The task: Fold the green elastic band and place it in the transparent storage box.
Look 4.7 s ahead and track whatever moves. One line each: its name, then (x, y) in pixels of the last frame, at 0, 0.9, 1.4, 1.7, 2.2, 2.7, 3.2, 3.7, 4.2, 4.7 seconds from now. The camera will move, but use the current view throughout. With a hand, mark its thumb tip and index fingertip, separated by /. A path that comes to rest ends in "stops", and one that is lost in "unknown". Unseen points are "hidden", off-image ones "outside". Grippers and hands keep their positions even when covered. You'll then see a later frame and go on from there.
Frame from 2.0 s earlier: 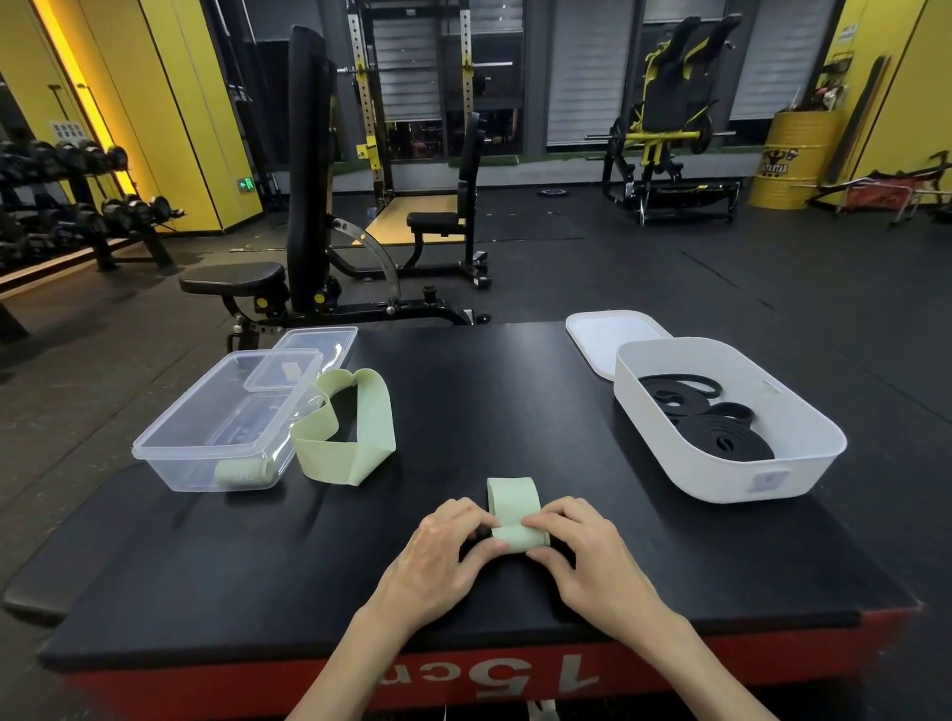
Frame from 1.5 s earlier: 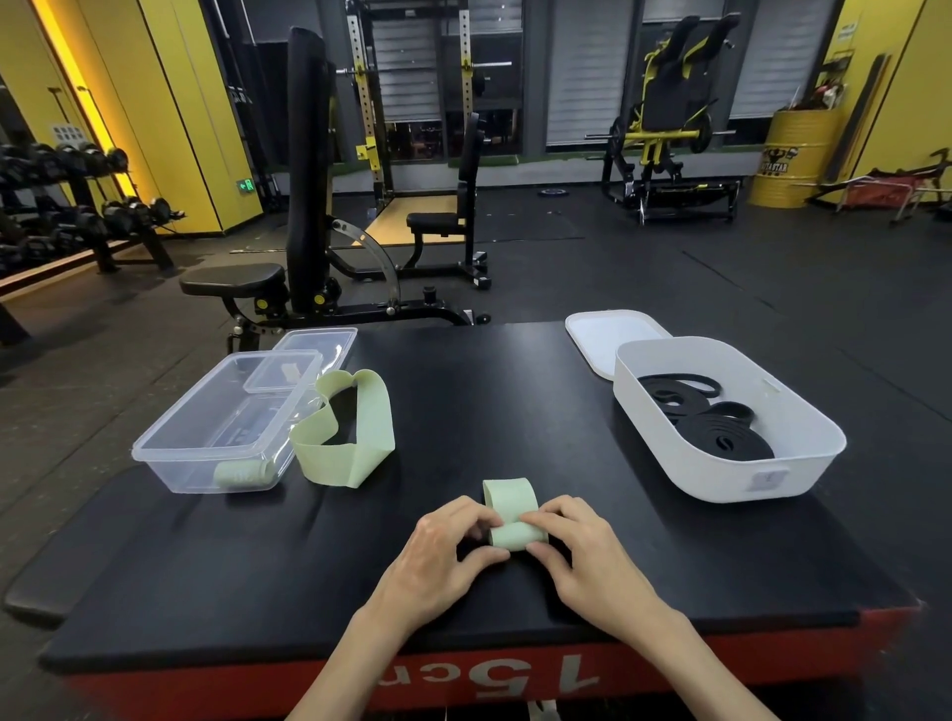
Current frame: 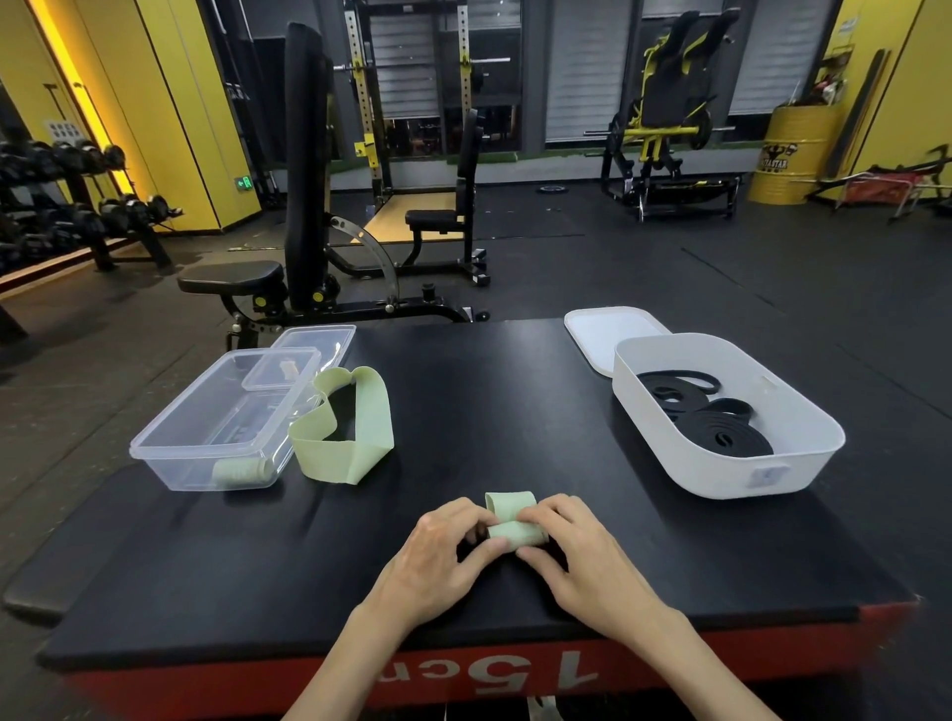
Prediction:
light green elastic band: (513, 520) (514, 522) (512, 523) (508, 519) (508, 515) (511, 514) (483, 488) (395, 447) (213, 410) (175, 461)
left hand: (510, 534)/(499, 524) (508, 534)/(500, 521) (510, 538)/(506, 515) (509, 529)/(508, 506) (500, 508)/(504, 488) (507, 516)/(509, 509) (498, 495)/(492, 470) (399, 455)/(406, 442) (220, 420)/(230, 409) (185, 459)/(199, 462)
right hand: (523, 544)/(516, 521) (530, 538)/(519, 514) (529, 534)/(517, 511) (525, 521)/(511, 490) (524, 502)/(510, 471) (520, 509)/(512, 520) (493, 484)/(480, 483) (421, 434)/(414, 437) (327, 421)/(345, 440) (320, 421)/(346, 444)

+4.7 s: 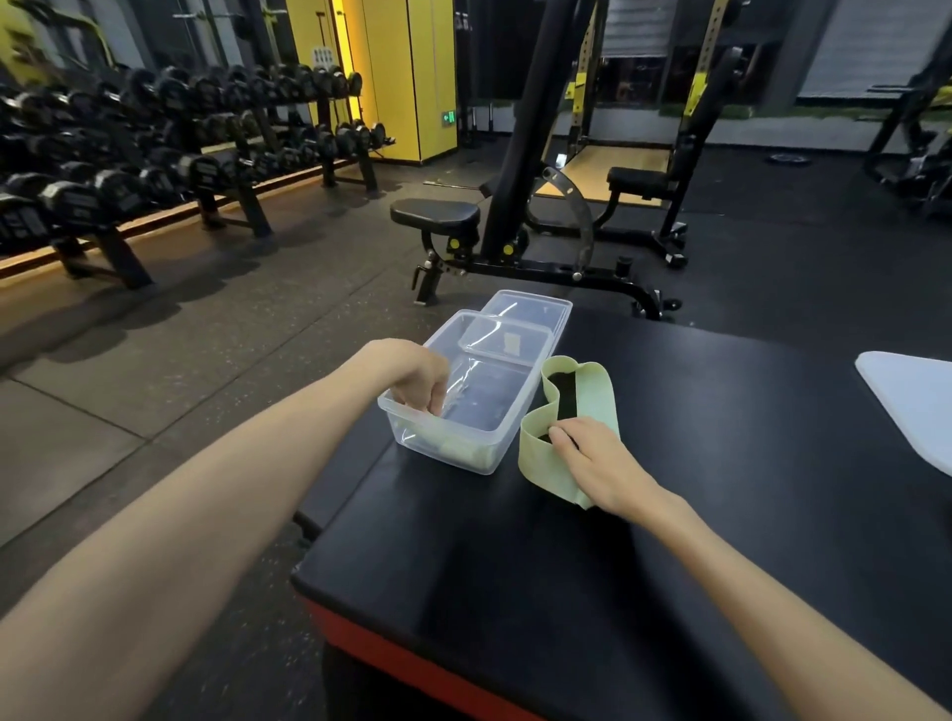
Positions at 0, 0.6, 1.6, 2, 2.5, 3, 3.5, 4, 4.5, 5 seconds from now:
light green elastic band: (567, 427) (567, 427) (567, 427) (568, 422) (625, 419) (733, 416) (853, 464) (897, 440) outside (912, 395)
left hand: (417, 419)/(428, 425) (402, 405)/(422, 427) (429, 419)/(441, 422) (505, 348)/(518, 357) (604, 367)/(609, 363) (810, 410)/(767, 352) (880, 326)/(925, 331) outside outside (933, 329)/outside
right hand: (556, 423)/(579, 457) (562, 436)/(549, 450) (568, 437)/(557, 455) (563, 440)/(568, 469) (663, 403)/(642, 406) (789, 371)/(764, 318) (934, 353)/(911, 295) outside outside outside

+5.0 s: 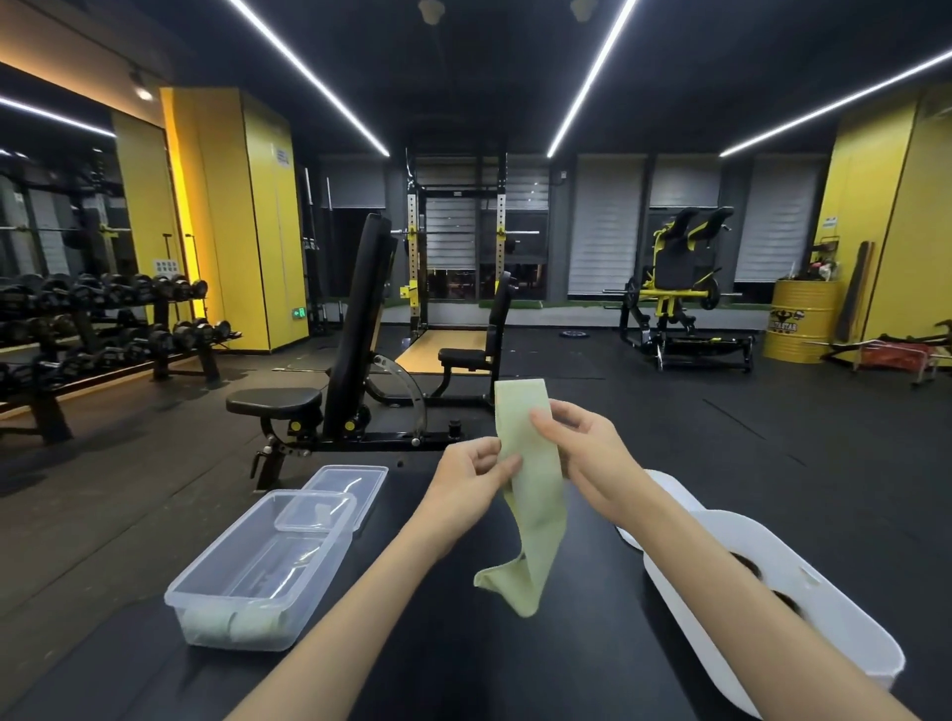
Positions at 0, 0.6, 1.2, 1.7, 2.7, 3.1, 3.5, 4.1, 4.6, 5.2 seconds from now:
light green elastic band: (534, 498) (539, 467) (541, 496) (548, 476) (555, 532) (522, 589) (512, 641) (512, 649) stops
left hand: (517, 458)/(530, 450) (501, 547)/(530, 544) (549, 584)/(554, 587) (482, 550)/(516, 549) (536, 627)/(546, 630) (520, 672)/(506, 630) (506, 715)/(490, 678) outside outside outside
right hand: (529, 417)/(521, 410) (538, 403)/(521, 408) (554, 410)/(533, 410) (577, 403)/(552, 403) (564, 443)/(550, 444) (529, 515)/(524, 504) (523, 560)/(527, 559) (538, 718)/(534, 719) outside outside

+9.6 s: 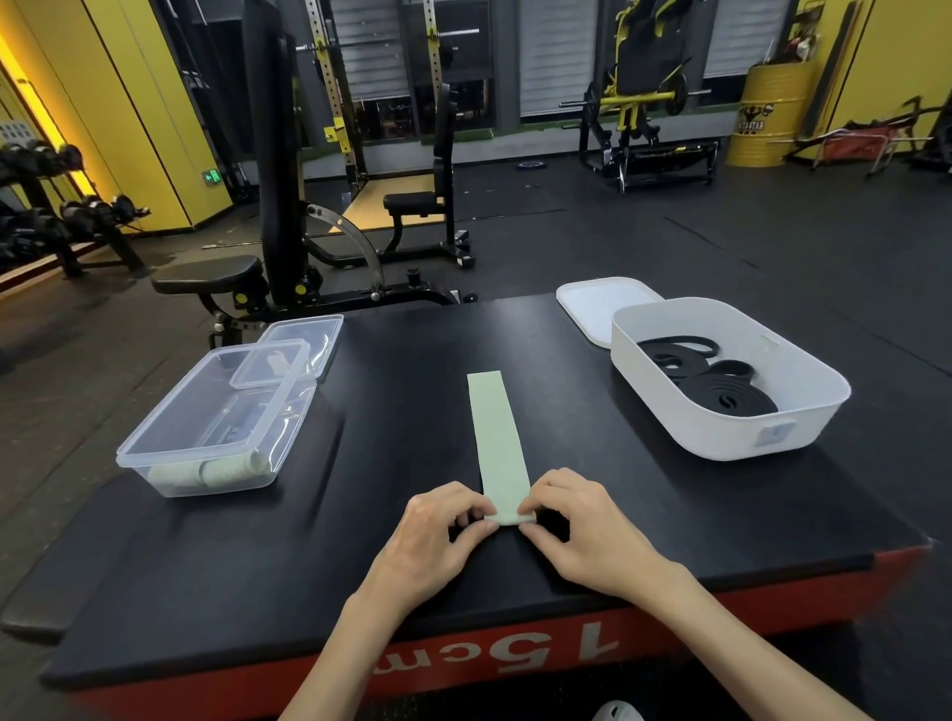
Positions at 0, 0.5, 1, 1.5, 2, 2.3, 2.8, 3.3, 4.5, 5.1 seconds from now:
left hand: (497, 522)/(496, 518) (496, 523)/(492, 519) (496, 519)/(495, 516) (494, 515)/(494, 516) (494, 517)/(494, 509) (500, 522)/(497, 516) (496, 515)/(497, 513) (500, 516)/(496, 512) (500, 513)/(500, 505) (498, 508)/(502, 496)
right hand: (521, 523)/(520, 519) (522, 521)/(517, 518) (525, 516)/(524, 519) (526, 517)/(521, 513) (525, 514)/(516, 513) (525, 509)/(516, 509) (521, 511)/(518, 509) (527, 510)/(515, 505) (522, 513)/(516, 501) (525, 507)/(512, 490)

